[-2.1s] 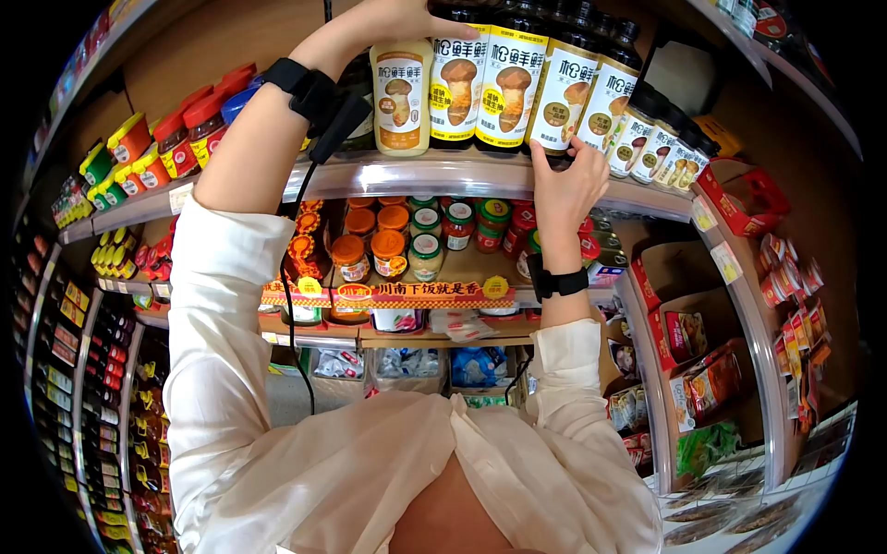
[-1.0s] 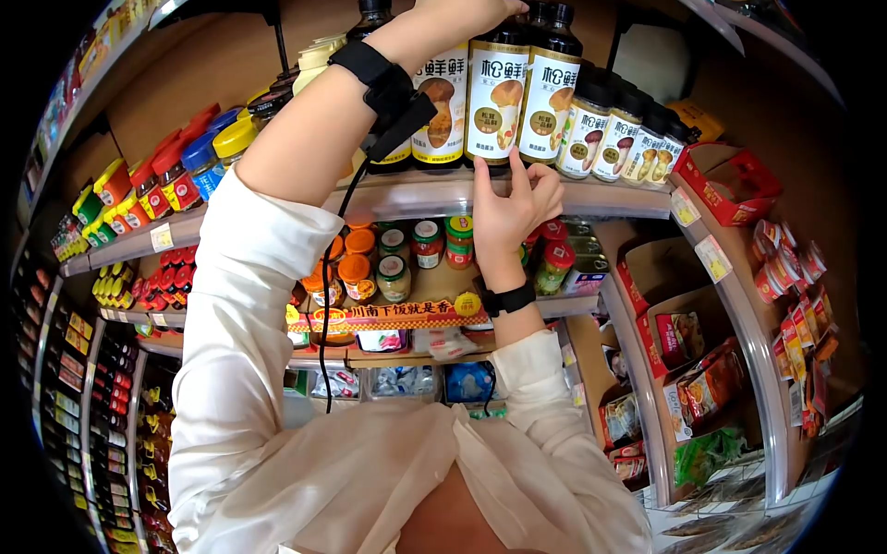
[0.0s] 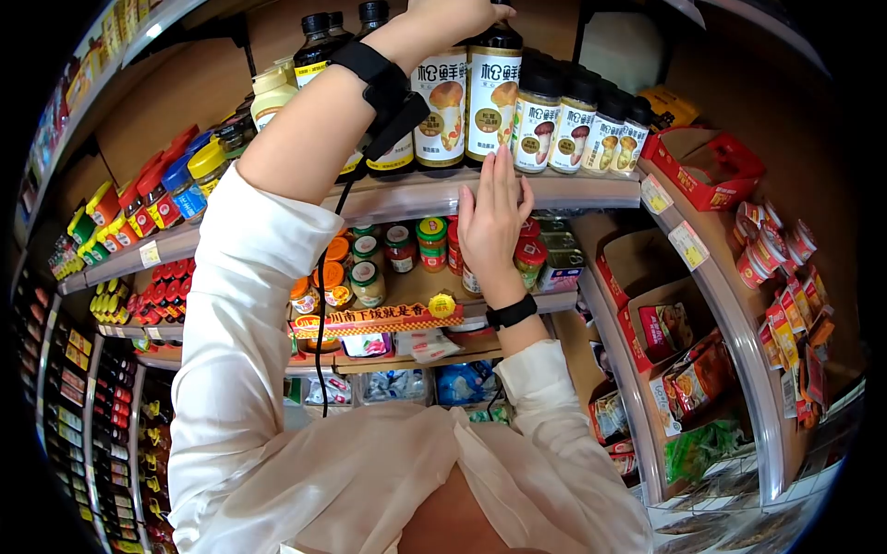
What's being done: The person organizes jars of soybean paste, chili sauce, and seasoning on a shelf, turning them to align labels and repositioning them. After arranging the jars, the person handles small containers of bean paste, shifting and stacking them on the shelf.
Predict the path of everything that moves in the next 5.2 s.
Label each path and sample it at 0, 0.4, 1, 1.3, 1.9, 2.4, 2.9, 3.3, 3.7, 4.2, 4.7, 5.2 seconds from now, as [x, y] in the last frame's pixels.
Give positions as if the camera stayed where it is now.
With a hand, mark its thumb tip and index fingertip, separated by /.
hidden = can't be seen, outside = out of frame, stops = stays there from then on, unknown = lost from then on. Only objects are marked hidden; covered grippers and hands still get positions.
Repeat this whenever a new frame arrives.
red chili sauce jar with green and white lid: [399, 248] [399, 248] [399, 248] [399, 248] [399, 248] [399, 248] [399, 248] [399, 248] [399, 248] [399, 248] [397, 250] [397, 283]
left hand: [506, 11]/outside [506, 9]/[476, 2] outside unknown

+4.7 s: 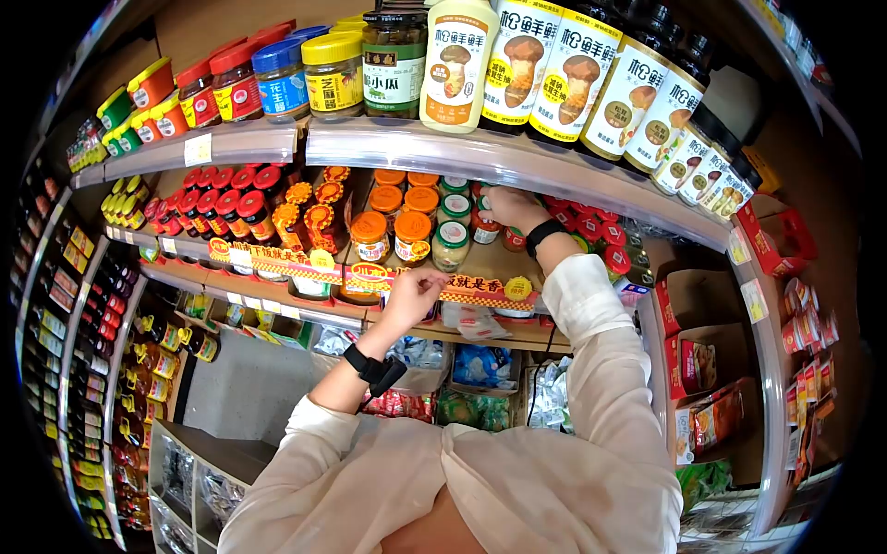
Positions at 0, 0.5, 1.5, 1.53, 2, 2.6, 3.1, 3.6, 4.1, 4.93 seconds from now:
red chili sauce jar with green and white lid: [486, 219] [504, 256] [502, 241] [502, 241] [490, 250] stops
left hand: [439, 280]/[445, 276] [474, 252]/[491, 253] [489, 291]/[468, 261] [487, 295]/[469, 267] [470, 309]/[467, 296] [470, 278]/[473, 266] [475, 265]/[493, 240] [471, 267]/[492, 242] [483, 228]/[468, 198] [470, 201]/[479, 195]
right hand: [481, 212]/[486, 193] [526, 247]/[503, 223] [512, 239]/[500, 214] [511, 239]/[499, 213] [500, 250]/[484, 221] [498, 241]/[486, 216] [491, 175]/[491, 159] [477, 184]/[479, 170] [504, 184]/[498, 166] [516, 174]/[512, 154]

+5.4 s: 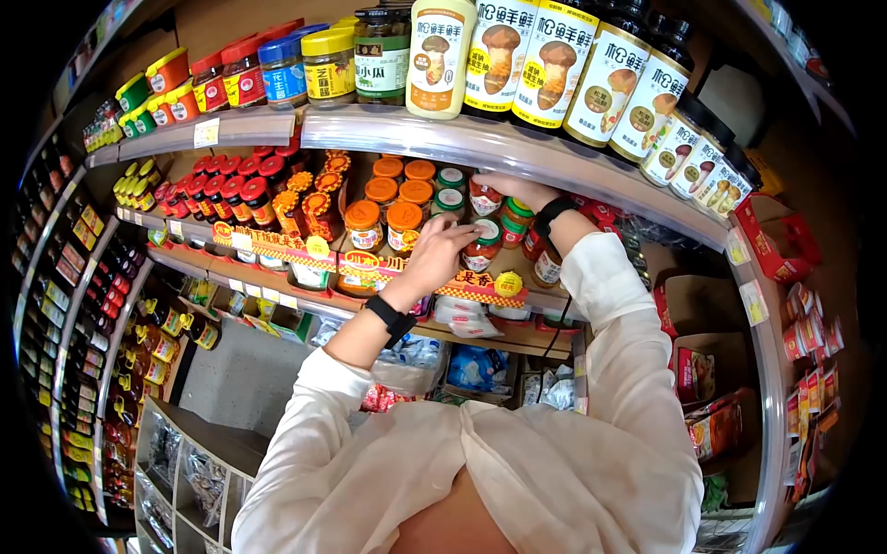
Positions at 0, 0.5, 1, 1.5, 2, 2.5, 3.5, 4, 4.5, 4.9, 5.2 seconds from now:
soybean paste jar with green and yellow lid: [516, 220] [516, 220] [516, 220] [516, 220] [519, 218] [561, 250] [571, 304] [551, 278] [546, 250] [530, 246] [527, 245]
left hand: [454, 243]/[479, 225] [451, 247]/[479, 226] [451, 248]/[479, 226] [450, 249]/[480, 227] [452, 251]/[480, 228] [529, 284]/[506, 237] [519, 296]/[531, 279] [538, 301]/[527, 257] [507, 252]/[523, 215] [491, 231]/[522, 216] [487, 233]/[518, 219]

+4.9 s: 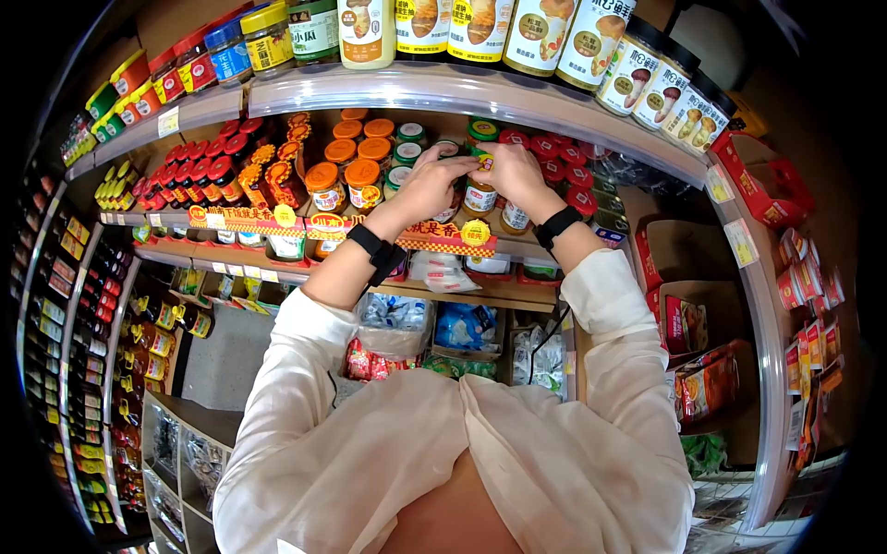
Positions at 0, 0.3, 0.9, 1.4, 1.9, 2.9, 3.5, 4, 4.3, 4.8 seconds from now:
soybean paste jar with green and yellow lid: [482, 136] [482, 136] [482, 136] [482, 136] [482, 136] [483, 134] [468, 165] [460, 156] [480, 132] [479, 146]
left hand: [446, 176]/[477, 159] [444, 180]/[476, 163] [447, 188]/[475, 169] [446, 187]/[473, 170] [437, 201]/[451, 186] [427, 172]/[434, 166] [442, 183]/[445, 172] [452, 187]/[424, 149] [441, 196]/[464, 166] [450, 198]/[473, 176]
right hand: [474, 173]/[482, 144] [472, 177]/[481, 152] [473, 185]/[482, 160] [475, 191]/[481, 162] [494, 114]/[499, 98] [506, 113]/[509, 106] [495, 134]/[485, 125] [490, 125]/[487, 117] [498, 112]/[506, 102] [476, 135]/[482, 127]

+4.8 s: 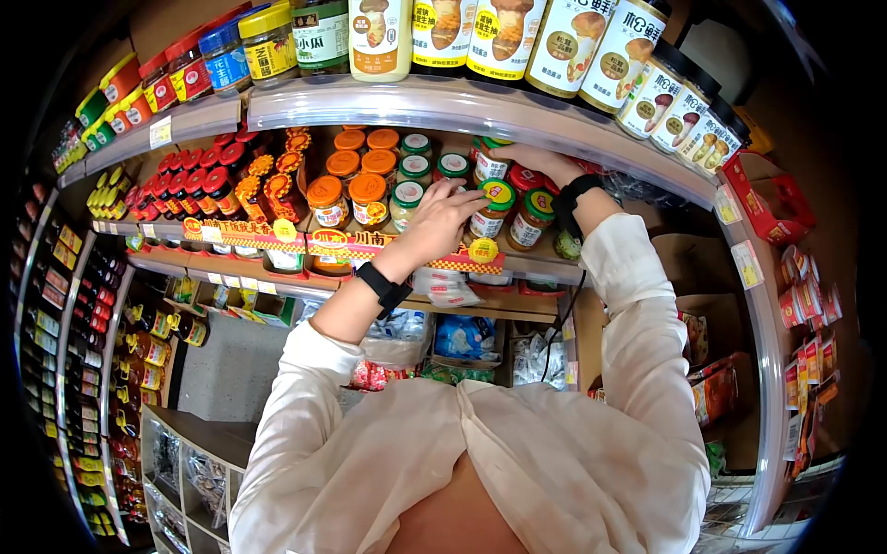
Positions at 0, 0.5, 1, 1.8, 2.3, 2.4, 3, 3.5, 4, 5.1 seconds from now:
soybean paste jar with green and yellow lid: hidden hidden hidden hidden [498, 151] [496, 158] [513, 276] [510, 262] [525, 192] hidden
right hand: [488, 151]/[493, 141] [488, 177]/[474, 150] [481, 168]/[474, 152] [476, 125]/[477, 111] [529, 131]/[526, 123] [533, 148]/[535, 137] [552, 278]/[529, 216] [537, 252]/[527, 210] [558, 184]/[562, 162] [505, 130]/[506, 121]

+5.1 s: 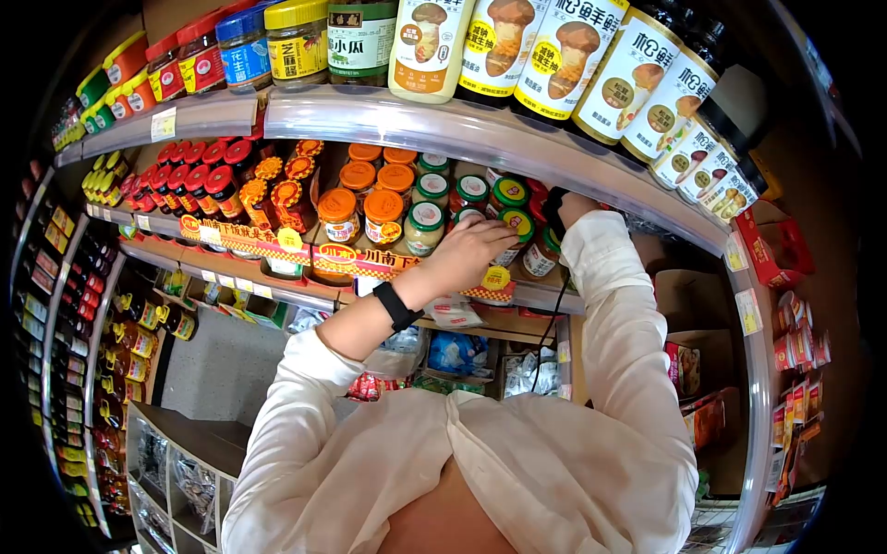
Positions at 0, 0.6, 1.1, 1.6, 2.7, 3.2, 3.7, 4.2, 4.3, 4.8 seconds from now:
red-lidded sauce jar: hidden hidden hidden [577, 230] [577, 230] [577, 230] [577, 230] [572, 233] [572, 233] [617, 234]
left hand: [487, 252]/[515, 234] [487, 251]/[517, 235] [483, 253]/[517, 234] [486, 260]/[506, 246] [489, 285]/[504, 276] [499, 282]/[514, 276] [534, 263]/[560, 241] stops
right hand: [528, 157]/[530, 147] [524, 163]/[526, 152] [531, 166]/[532, 155] [555, 240]/[566, 215] [542, 251]/[547, 217] [608, 213]/[609, 201] [593, 234]/[594, 215] [564, 229]/[574, 188] [565, 227]/[577, 188] [604, 224]/[627, 201]

